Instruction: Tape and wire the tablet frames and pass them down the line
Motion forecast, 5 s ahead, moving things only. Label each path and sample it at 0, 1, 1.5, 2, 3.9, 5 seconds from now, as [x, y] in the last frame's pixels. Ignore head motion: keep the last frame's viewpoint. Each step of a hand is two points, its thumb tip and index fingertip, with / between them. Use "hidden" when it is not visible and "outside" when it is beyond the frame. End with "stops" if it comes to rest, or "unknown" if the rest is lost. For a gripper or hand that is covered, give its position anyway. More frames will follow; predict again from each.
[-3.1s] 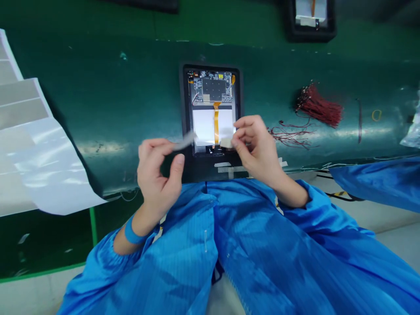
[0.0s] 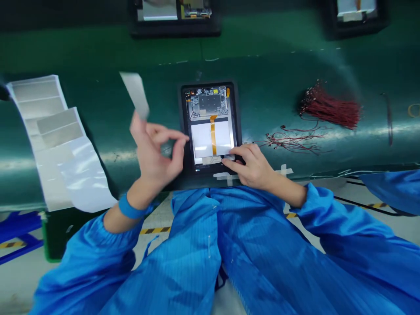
open tablet frame on black tray: [211, 129] [211, 129] [211, 129] [210, 128] [241, 30] [241, 30]
open tablet frame on flat black pad: [176, 14] [176, 14] [176, 14] [176, 14] outside [199, 131]
grey tape strip: [135, 94] [179, 33] [186, 38] [91, 33] outside [179, 161]
left hand: [185, 139]/[179, 125] [187, 89]/[176, 47] [196, 89]/[180, 50] [127, 94]/[82, 43] outside [156, 171]/[173, 171]
right hand: [239, 162]/[225, 161] [237, 165]/[229, 164] [237, 166]/[230, 165] [236, 168]/[228, 166] outside [187, 156]/[186, 146]

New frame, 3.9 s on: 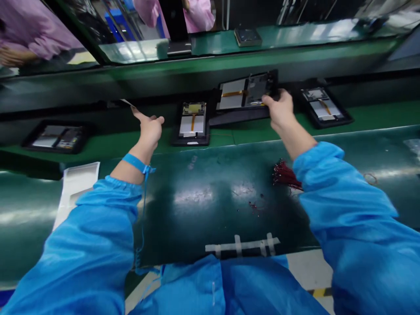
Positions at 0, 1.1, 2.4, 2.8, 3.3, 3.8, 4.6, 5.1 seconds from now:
open tablet frame on flat black pad: [248, 94] [194, 203] stops
grey tape strip: [127, 103] [166, 247] [188, 244] [189, 242] [192, 241] [195, 239] stops
left hand: [162, 120]/[134, 105] [152, 252]/[167, 248] [187, 255]/[192, 240] [188, 254]/[193, 237] [184, 254]/[188, 236] [194, 258]/[201, 244] [202, 235]/[205, 234] [188, 251]/[192, 247]
right hand: [261, 95]/[264, 90] [179, 237]/[180, 224] [199, 235]/[198, 242] [198, 232]/[201, 234] [212, 243]/[204, 233] [247, 210]/[244, 205] [215, 231]/[215, 235] [208, 240]/[211, 241]

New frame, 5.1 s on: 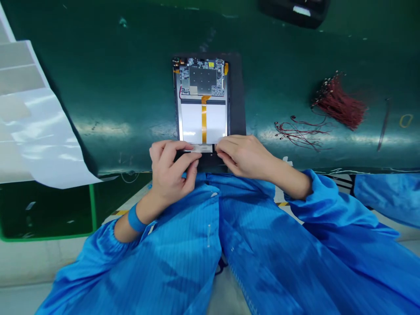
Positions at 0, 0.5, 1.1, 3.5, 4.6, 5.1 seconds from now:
open tablet frame on flat black pad: [204, 107] [204, 107] [204, 107] [208, 107] [211, 31] outside
left hand: [194, 161]/[200, 156] [201, 164]/[209, 158] [200, 168]/[215, 159] unknown
right hand: [219, 153]/[219, 156] [219, 153]/[219, 157] [223, 156]/[219, 150] [228, 151]/[224, 147] [215, 100]/[209, 102] outside

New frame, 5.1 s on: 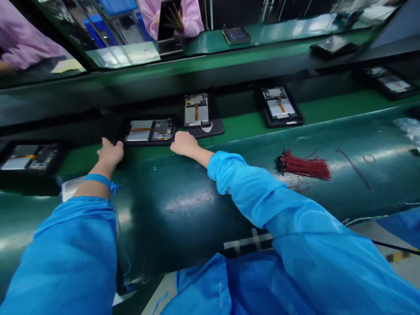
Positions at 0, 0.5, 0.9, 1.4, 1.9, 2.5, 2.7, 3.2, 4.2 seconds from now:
open tablet frame on black tray: [150, 131] [144, 137] [212, 195] [216, 200] stops
left hand: [132, 135]/[131, 139] [115, 156]/[109, 161] [231, 266]/[234, 252] [220, 253]/[219, 248] [258, 215]/[257, 213] [221, 242]/[225, 236] [225, 242]/[231, 235] [227, 239]/[236, 230] [230, 238]/[237, 232]
right hand: [173, 143]/[175, 142] [171, 132]/[175, 132] [215, 157]/[211, 161] [271, 190]/[270, 190] [263, 211]/[264, 216] [239, 226]/[240, 231] [239, 225]/[240, 230] [244, 224]/[241, 226] [284, 184]/[279, 180]

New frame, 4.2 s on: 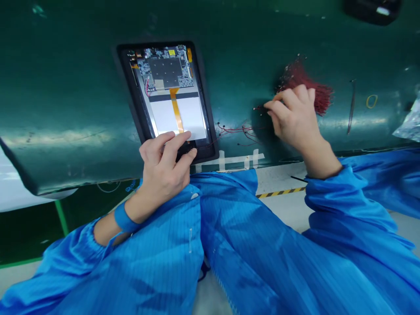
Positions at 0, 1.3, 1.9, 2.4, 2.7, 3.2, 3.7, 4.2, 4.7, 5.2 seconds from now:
grey tape strip: hidden outside outside outside outside hidden [137, 142] [173, 151] [171, 150] [178, 149]
white backing sheet with tape strips: [16, 184] outside outside outside outside [21, 171] outside stops
left hand: [186, 159]/[196, 153] outside unknown
right hand: [269, 110]/[264, 108] outside outside outside outside unknown

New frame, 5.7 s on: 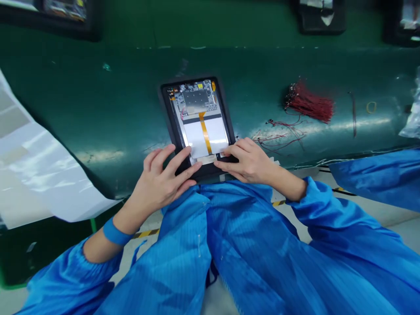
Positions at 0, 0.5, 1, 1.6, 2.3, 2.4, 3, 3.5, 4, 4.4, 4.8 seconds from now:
open tablet frame on black tray: [200, 128] [200, 128] [200, 128] [200, 128] [207, 123] [207, 124] [220, 28] outside stops
open tablet frame on black tray: [56, 14] [56, 14] [56, 14] [56, 14] [56, 14] [56, 14] [56, 14] [56, 14] [56, 14] [56, 14] [135, 6]
left hand: [194, 185]/[202, 169] [166, 87]/[165, 91] [166, 92]/[168, 93] [168, 92]/[164, 93] [92, 77]/[83, 80] [84, 79]/[80, 81] [98, 76]/[98, 74] [109, 78]/[95, 73] [88, 70]/[89, 70] [71, 40]/[64, 31] [63, 8]/outside
right hand: [225, 168]/[215, 163] [226, 167]/[215, 165] [226, 167]/[217, 164] [226, 167]/[217, 164] [216, 177]/[216, 175] [213, 172]/[216, 175] [209, 89]/[206, 87] [207, 56]/[202, 51] [201, 60]/[197, 67] [183, 41]/[187, 39] [189, 2]/outside

